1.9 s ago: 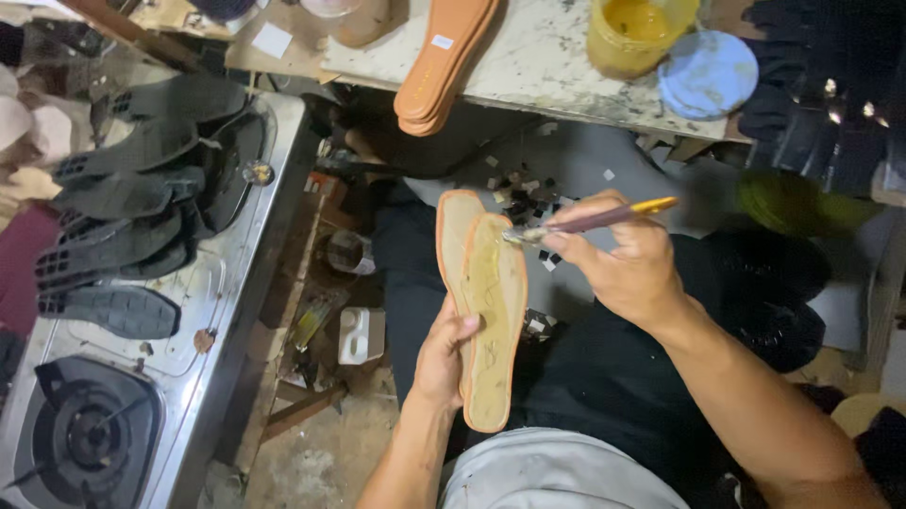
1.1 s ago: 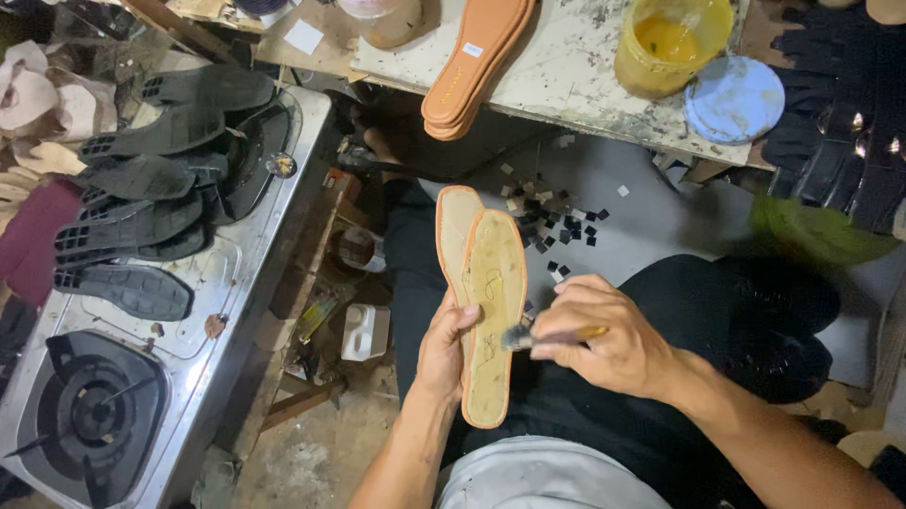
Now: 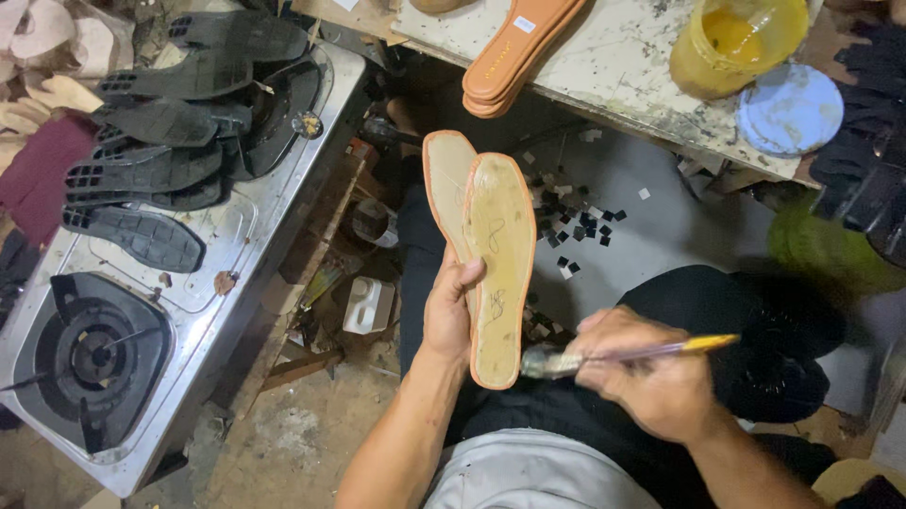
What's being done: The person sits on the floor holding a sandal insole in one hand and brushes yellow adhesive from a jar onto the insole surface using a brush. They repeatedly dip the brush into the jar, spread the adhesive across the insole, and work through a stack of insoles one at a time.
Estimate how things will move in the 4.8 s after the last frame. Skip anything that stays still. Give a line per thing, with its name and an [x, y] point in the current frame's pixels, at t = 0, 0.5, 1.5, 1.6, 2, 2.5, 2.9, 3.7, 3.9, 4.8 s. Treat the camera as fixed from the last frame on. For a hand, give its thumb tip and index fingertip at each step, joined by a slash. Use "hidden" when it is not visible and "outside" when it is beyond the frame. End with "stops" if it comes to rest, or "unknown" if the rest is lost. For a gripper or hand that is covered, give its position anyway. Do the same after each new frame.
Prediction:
glue brush with maroon and yellow handle: [627, 353] [657, 260] [598, 295] [608, 289] [648, 204] hidden hidden hidden hidden hidden
tan insole with orange edge: [498, 271] [544, 321] [520, 254] [534, 248] [605, 163] hidden hidden hidden hidden hidden
tan insole with orange edge: [447, 198] [448, 210] [450, 230] [433, 232] [418, 243] [413, 221] [417, 216] [422, 221] [423, 217] [427, 211]
left hand: [478, 266]/[483, 210] [531, 322]/[547, 268] [482, 244]/[469, 207] [459, 243]/[442, 211] [428, 248]/[435, 229] [418, 226]/[435, 209] [426, 223]/[441, 207] [431, 230]/[445, 212] [432, 224]/[445, 208] [433, 218]/[448, 203]
right hand: [583, 368]/[590, 350] [611, 252]/[628, 238] [575, 329]/[587, 272] [584, 325]/[596, 269] [631, 217]/[654, 180] [632, 82]/[651, 53] [629, 34]/[642, 13] [650, 121]/[664, 111] [641, 114]/[655, 105] [623, 51]/[631, 41]

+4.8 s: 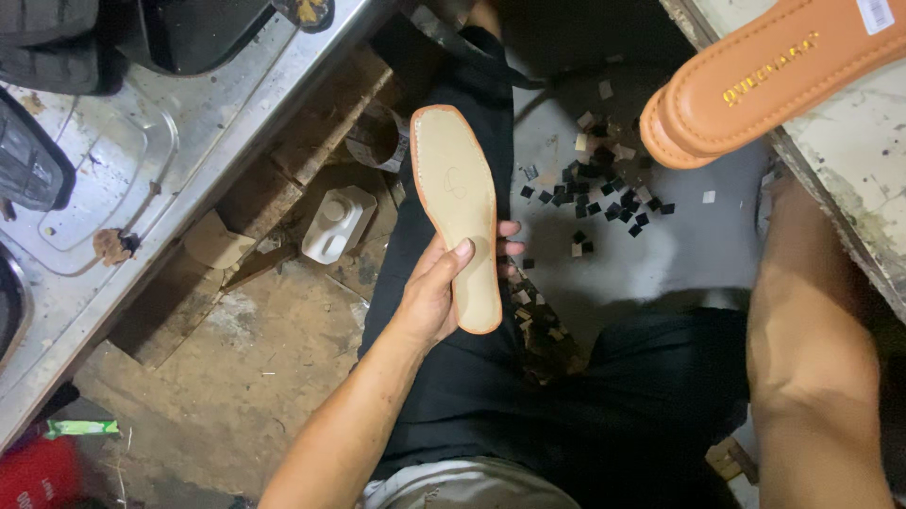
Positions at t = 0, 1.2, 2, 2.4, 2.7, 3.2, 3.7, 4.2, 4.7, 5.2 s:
glue brush with maroon and yellow handle: hidden [860, 380] outside outside outside outside outside outside outside outside
tan insole with orange edge: [459, 218] [470, 266] [470, 438] [501, 479] outside outside [571, 482] [525, 416] [506, 436] [486, 463]
left hand: [466, 241]/[492, 210] [466, 274]/[492, 240] [458, 463]/[490, 361] outside/[536, 387] outside/[623, 448] outside/[628, 456] [540, 464]/[613, 393] [502, 399]/[545, 330] [485, 417]/[534, 354] [471, 476]/[510, 369]
right hand: [834, 33]/[854, 21] [814, 376]/[815, 366] outside outside outside outside outside outside outside outside

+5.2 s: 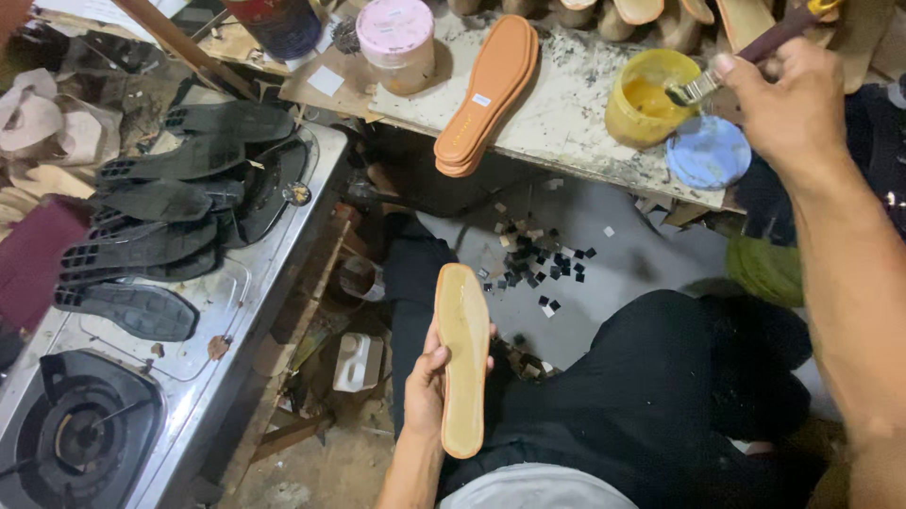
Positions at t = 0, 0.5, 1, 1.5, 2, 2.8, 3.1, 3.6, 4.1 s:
glue brush with maroon and yellow handle: [757, 51] [604, 257] [605, 277] [558, 387] [613, 299] [609, 338] [552, 345] [593, 246] hidden
tan insole with orange edge: [463, 359] [517, 359] [518, 352] [487, 304] [510, 339] [459, 295] [484, 298] [553, 211] hidden
left hand: [445, 351]/[452, 298] [494, 356]/[516, 296] [500, 344]/[515, 285] [466, 299]/[473, 252] [491, 335]/[507, 277] [446, 301]/[434, 250] [477, 309]/[460, 266] [417, 293]/[427, 277] [426, 271]/[428, 265]
right hand: [721, 73]/[727, 72] [577, 279]/[581, 262] [575, 299]/[578, 285] [530, 392]/[532, 372] [575, 304]/[584, 295] [590, 341]/[584, 318] [534, 384]/[543, 321] [582, 262]/[596, 223] [548, 145]/[556, 112]

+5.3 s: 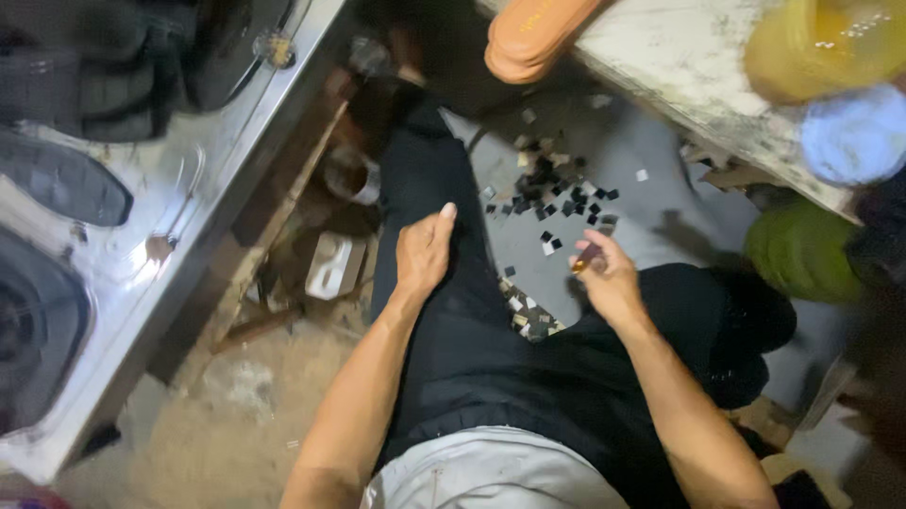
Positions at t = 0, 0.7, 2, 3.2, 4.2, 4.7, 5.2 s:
glue brush with maroon and yellow handle: [590, 247] [601, 301] outside [730, 273] [571, 420] [769, 294] [641, 365]
stack of orange insoles: [541, 31] outside [491, 354] [523, 338] [499, 284] [513, 319] [509, 317]
tan insole with orange edge: hidden hidden [514, 361] [553, 353] [528, 290] [534, 339] [526, 341]
left hand: [448, 211]/[436, 242] [530, 72]/[533, 51] [502, 381]/[501, 313] [532, 364]/[552, 321] [507, 292]/[529, 260] [508, 342]/[540, 299] [501, 339]/[528, 300]
right hand: [574, 265]/[585, 236] [572, 311]/[597, 275] outside [674, 272]/[686, 260] [544, 430]/[554, 407] [701, 289]/[712, 277] [612, 387]/[618, 368]

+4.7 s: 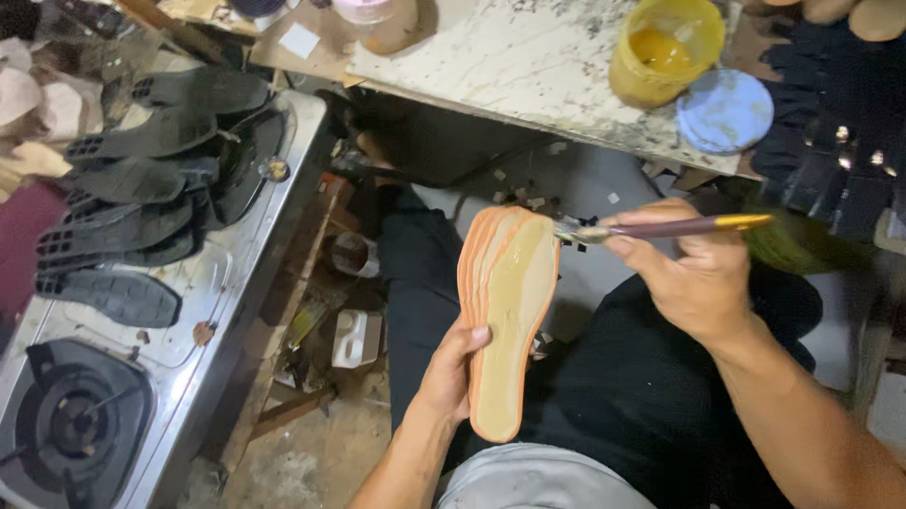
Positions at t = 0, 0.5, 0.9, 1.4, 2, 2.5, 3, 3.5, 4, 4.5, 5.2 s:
glue brush with maroon and yellow handle: [665, 228] [592, 317] [567, 331] [582, 330] [617, 347] [565, 310] [591, 245] hidden hidden hidden [744, 78]
stack of orange insoles: [488, 314] [488, 316] [482, 307] [470, 290] [419, 280] [424, 287] [417, 271] [413, 255] [413, 242] [414, 243] [437, 285]
tan insole with orange edge: [510, 327] [507, 333] [505, 321] [501, 302] [459, 285] [475, 281] [506, 220] [532, 123] hidden hidden hidden
left hand: [484, 330]/[511, 295] [481, 332]/[504, 300] [476, 320]/[495, 286] [477, 303]/[493, 278] [435, 285]/[446, 264] [466, 305]/[438, 264] [425, 281]/[419, 253] [417, 265]/[422, 242] [412, 253]/[427, 231] [413, 253]/[429, 233] [424, 274]/[446, 264]
right hand: [616, 240]/[620, 228] [575, 344]/[572, 323] [553, 359]/[546, 339] [550, 347]/[549, 329] [580, 357]/[576, 339] [549, 340]/[546, 292] [578, 274]/[572, 226] [543, 147]/[545, 114] [538, 97]/[540, 78] [554, 126]/[556, 110] [744, 100]/[738, 88]

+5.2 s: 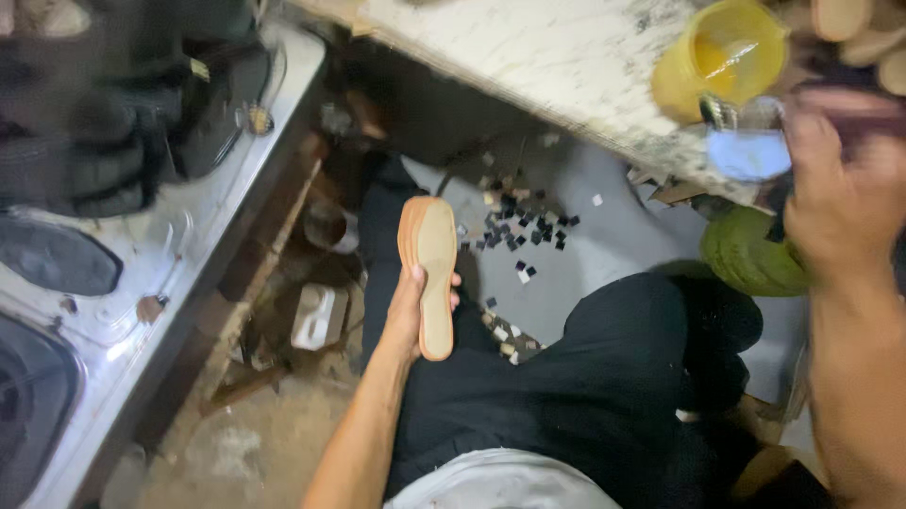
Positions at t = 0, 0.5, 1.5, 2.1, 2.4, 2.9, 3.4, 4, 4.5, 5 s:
glue brush with maroon and yellow handle: [807, 116] [815, 7] [649, 269] [549, 379] [563, 395] [644, 282] [636, 301] [573, 328] [590, 367] [557, 404]
stack of orange insoles: [429, 277] [426, 331] [523, 353] [502, 309] [489, 311] [505, 349] [506, 330] [505, 314] [484, 293] [436, 269]
left hand: [418, 264]/[439, 254] [415, 327]/[433, 300] [512, 358]/[535, 324] [482, 308]/[522, 300] [466, 308]/[503, 293] [485, 356]/[507, 308] [486, 333]/[507, 287] [488, 317]/[510, 274] [462, 295]/[483, 253] [421, 272]/[434, 237]
right hand: [803, 139]/[796, 124] [774, 30]/[779, 34] [612, 274]/[619, 258] [527, 402]/[529, 379] [549, 419]/[546, 401] [600, 294]/[607, 276] [592, 310]/[604, 294] [546, 347]/[547, 330] [549, 379]/[554, 356] [535, 411]/[536, 388]

